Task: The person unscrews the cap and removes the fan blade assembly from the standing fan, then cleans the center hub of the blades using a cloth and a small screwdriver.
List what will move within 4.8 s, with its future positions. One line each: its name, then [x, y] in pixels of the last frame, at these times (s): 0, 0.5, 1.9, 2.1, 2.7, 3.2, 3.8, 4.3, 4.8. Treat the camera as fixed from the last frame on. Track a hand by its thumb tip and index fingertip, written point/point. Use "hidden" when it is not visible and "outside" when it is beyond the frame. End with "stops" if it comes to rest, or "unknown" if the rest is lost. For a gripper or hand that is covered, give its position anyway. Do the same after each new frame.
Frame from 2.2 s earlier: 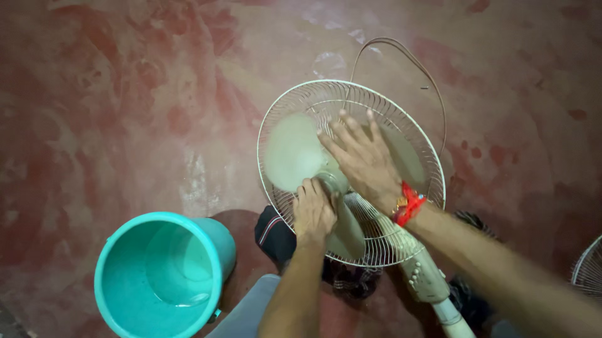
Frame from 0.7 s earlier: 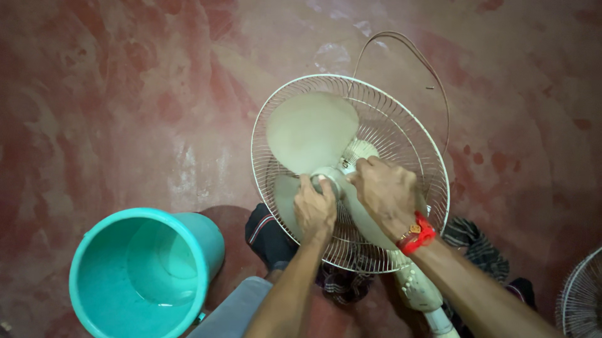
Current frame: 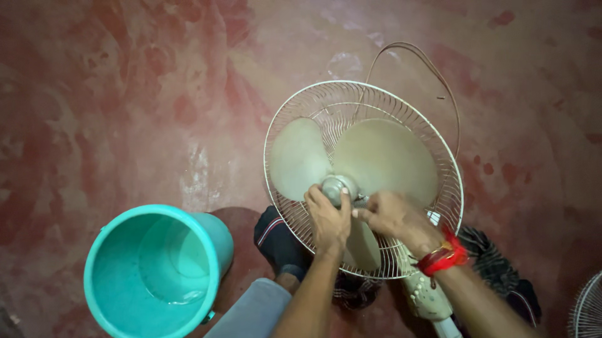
round translucent fan hub cap: [333, 191] [336, 190] [324, 189] [319, 186] [323, 191] [322, 188] stops
left hand: [345, 190]/[320, 186] [345, 191]/[326, 189] [325, 182]/[311, 190] [315, 178]/[311, 196] [329, 189]/[311, 193] [312, 182]/[311, 198] [316, 175]/[314, 190] [333, 182]/[318, 176] [332, 185]/[313, 183]
right hand: [359, 215]/[372, 215] [391, 146]/[406, 121] [357, 207]/[354, 210] [351, 210]/[349, 210] [355, 212]/[347, 209] [353, 212]/[352, 214] [355, 208]/[350, 208] [351, 207]/[348, 210] [364, 209]/[350, 197]

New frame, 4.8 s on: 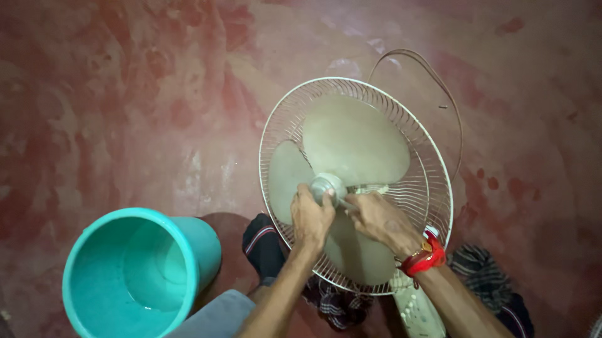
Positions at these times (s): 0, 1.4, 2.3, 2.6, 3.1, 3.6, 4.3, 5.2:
three-blade fan propeller: [328, 188] [330, 190] [331, 194] [329, 191] [329, 189] [324, 191] [324, 198] [327, 201]
left hand: [329, 191]/[310, 188] [335, 193]/[320, 197] [329, 211]/[321, 188] [325, 187]/[315, 195] [337, 201]/[320, 178] [316, 211]/[320, 185] [330, 205]/[319, 198] [330, 193]/[311, 198]
right hand: [360, 215]/[346, 203] [354, 199]/[352, 195] [353, 199]/[350, 188] [351, 197]/[353, 194] [350, 195]/[353, 185] [366, 204]/[367, 193] [370, 191]/[371, 189] [360, 175]/[365, 179]

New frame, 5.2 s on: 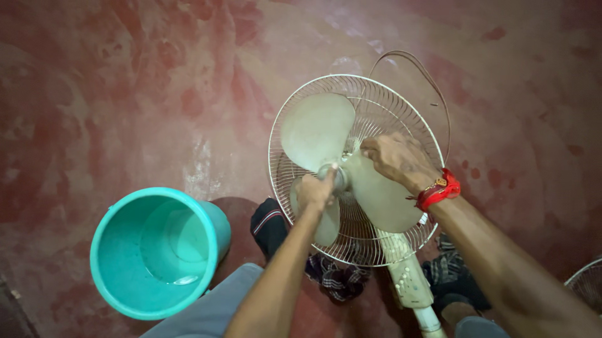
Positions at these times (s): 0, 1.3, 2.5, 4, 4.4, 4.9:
left hand: [334, 172]/[315, 178] [335, 167]/[324, 183] [339, 176]/[321, 170] [336, 166]/[316, 182] [340, 196]/[321, 168] [331, 177]/[323, 191]
right hand: [367, 152]/[370, 156] [369, 154]/[366, 155] [368, 152]/[360, 147] [369, 154]/[361, 150] stops

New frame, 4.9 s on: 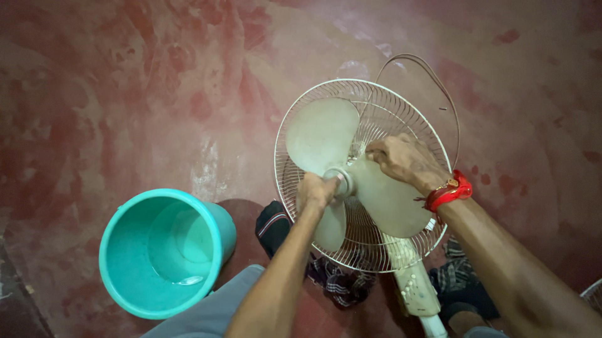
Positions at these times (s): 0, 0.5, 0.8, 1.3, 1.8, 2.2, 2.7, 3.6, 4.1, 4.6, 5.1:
left hand: [337, 176]/[329, 190] [338, 166]/[324, 182] [328, 191]/[333, 166] [343, 192]/[326, 175] [334, 170]/[326, 183] [336, 181]/[315, 159] [331, 209]/[347, 174] [340, 184]/[320, 183] [318, 162]/[325, 163] [321, 165]/[320, 167] [342, 176]/[313, 175]

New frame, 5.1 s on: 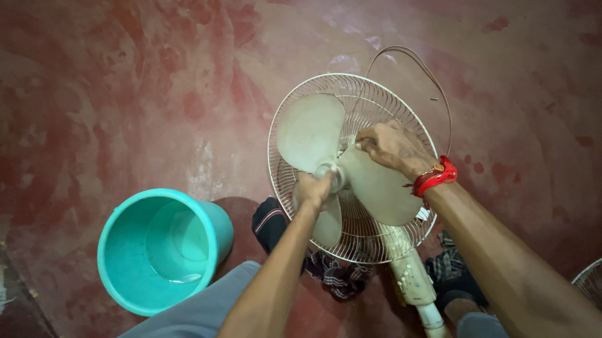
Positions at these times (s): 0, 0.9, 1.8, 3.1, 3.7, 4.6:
round translucent fan hub cap: [325, 177] [317, 228] [429, 189] hidden [543, 230] [543, 230]
three-blade fan propeller: [331, 176] [328, 170] [320, 173] [320, 173] [344, 170] [350, 171]
left hand: [334, 167]/[306, 168] [317, 227]/[316, 217] [420, 188]/[412, 172] [521, 236]/[517, 209] [381, 229]/[383, 223] [336, 169]/[333, 162]
right hand: [362, 145]/[355, 140] [360, 144]/[358, 135] [443, 182]/[435, 160] [547, 206]/[545, 203] [393, 182]/[389, 162] [374, 151]/[373, 151]

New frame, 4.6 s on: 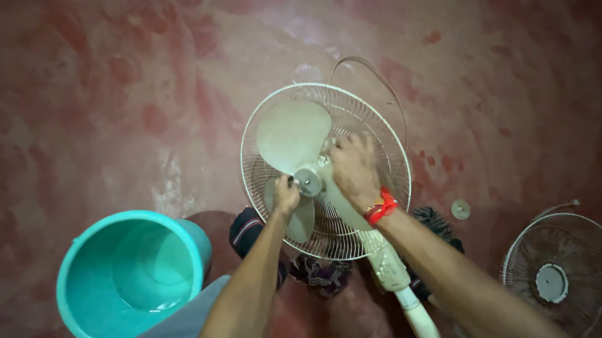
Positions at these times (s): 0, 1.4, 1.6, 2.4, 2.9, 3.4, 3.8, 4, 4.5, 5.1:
three-blade fan propeller: [308, 181] [312, 191] [318, 212] [423, 223] [458, 222] [481, 222] [438, 217] [436, 220] [410, 211] [301, 223]
left hand: [297, 181]/[292, 174] [299, 189]/[301, 191] [306, 225]/[299, 217] outside/[422, 317] outside/[480, 288] outside/[485, 275] [558, 321]/[462, 239] [573, 324]/[467, 245] [535, 314]/[514, 283] [373, 248]/[393, 257]
right hand: [336, 160]/[334, 160] [324, 176]/[328, 179] [346, 233]/[349, 230] [501, 300]/[498, 286] [531, 307]/[530, 290] [553, 314]/[529, 290] [539, 324]/[530, 294] [521, 334]/[517, 301] outside [363, 296]/[363, 288]

